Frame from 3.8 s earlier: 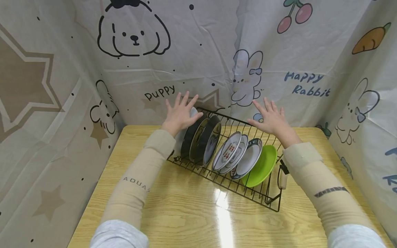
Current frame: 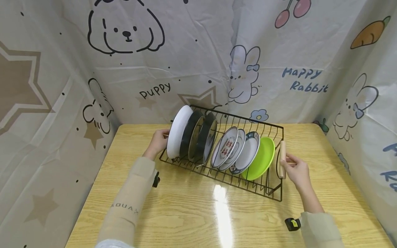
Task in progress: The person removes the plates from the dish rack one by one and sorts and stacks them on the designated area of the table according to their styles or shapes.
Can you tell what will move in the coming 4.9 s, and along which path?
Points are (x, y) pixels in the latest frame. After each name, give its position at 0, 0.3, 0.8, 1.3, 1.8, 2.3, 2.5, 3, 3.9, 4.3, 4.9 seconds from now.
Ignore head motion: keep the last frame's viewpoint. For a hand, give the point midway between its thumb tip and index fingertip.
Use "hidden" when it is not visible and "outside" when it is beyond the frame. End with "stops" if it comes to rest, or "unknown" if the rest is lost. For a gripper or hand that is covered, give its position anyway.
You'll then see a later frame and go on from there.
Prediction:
black wire dish rack with wooden handles: (225, 152) (224, 150) (225, 146) (226, 141) (226, 140) (228, 138) stops
left hand: (170, 134) (170, 135) (170, 134) (170, 135) (171, 135) (171, 137) (171, 136) (172, 136) (172, 135) (172, 136) (170, 122)
right hand: (276, 155) (276, 150) (275, 144) (272, 137) (271, 133) (271, 131) (271, 130) stops

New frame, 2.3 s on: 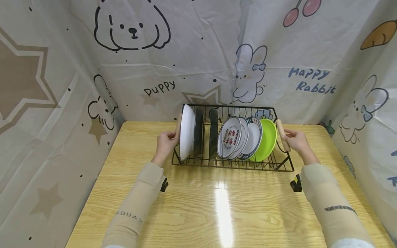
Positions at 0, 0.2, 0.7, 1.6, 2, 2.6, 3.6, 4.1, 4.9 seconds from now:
left hand: (175, 135) (175, 135) (175, 134) (176, 133) (176, 134) (174, 120) (186, 130) (185, 128) (180, 123)

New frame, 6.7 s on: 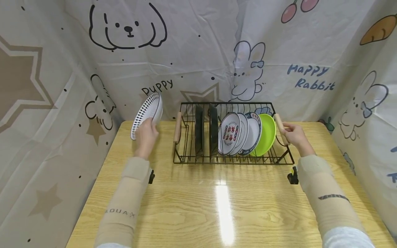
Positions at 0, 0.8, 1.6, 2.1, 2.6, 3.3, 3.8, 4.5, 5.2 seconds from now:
white plate with black dashed rim: (147, 115) (145, 127) (148, 129) (151, 131) stops
left hand: (151, 122) (151, 140) (153, 143) (158, 146) (160, 147) (159, 146) (163, 135) (185, 121) (197, 126)

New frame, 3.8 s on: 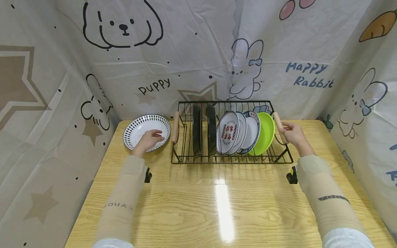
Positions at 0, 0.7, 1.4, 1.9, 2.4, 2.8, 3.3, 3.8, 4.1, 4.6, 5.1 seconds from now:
black plate with red rim and white center: (197, 130) (197, 130) (197, 130) (197, 129) (197, 129) (197, 129) (194, 130) (193, 130) (190, 130) (185, 126) (174, 120)
left hand: (161, 135) (182, 120) (195, 125) (196, 129) (196, 130) (196, 131) (192, 130) (188, 130) (182, 127) (178, 126) (167, 124)

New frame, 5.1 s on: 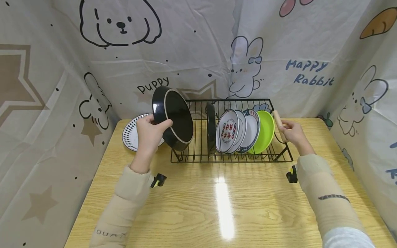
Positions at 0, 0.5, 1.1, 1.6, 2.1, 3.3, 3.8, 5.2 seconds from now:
black plate with red rim and white center: (173, 118) (154, 118) (138, 134) (130, 144) (121, 154) (111, 174) (115, 175) (122, 180)
left hand: (166, 123) (150, 129) (139, 147) (132, 161) (124, 170) (120, 178) (125, 181) (135, 190)

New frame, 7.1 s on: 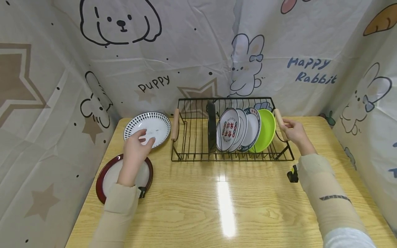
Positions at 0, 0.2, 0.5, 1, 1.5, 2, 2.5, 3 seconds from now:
left hand: (148, 134) (162, 120) (184, 112) (209, 118) (212, 128) stops

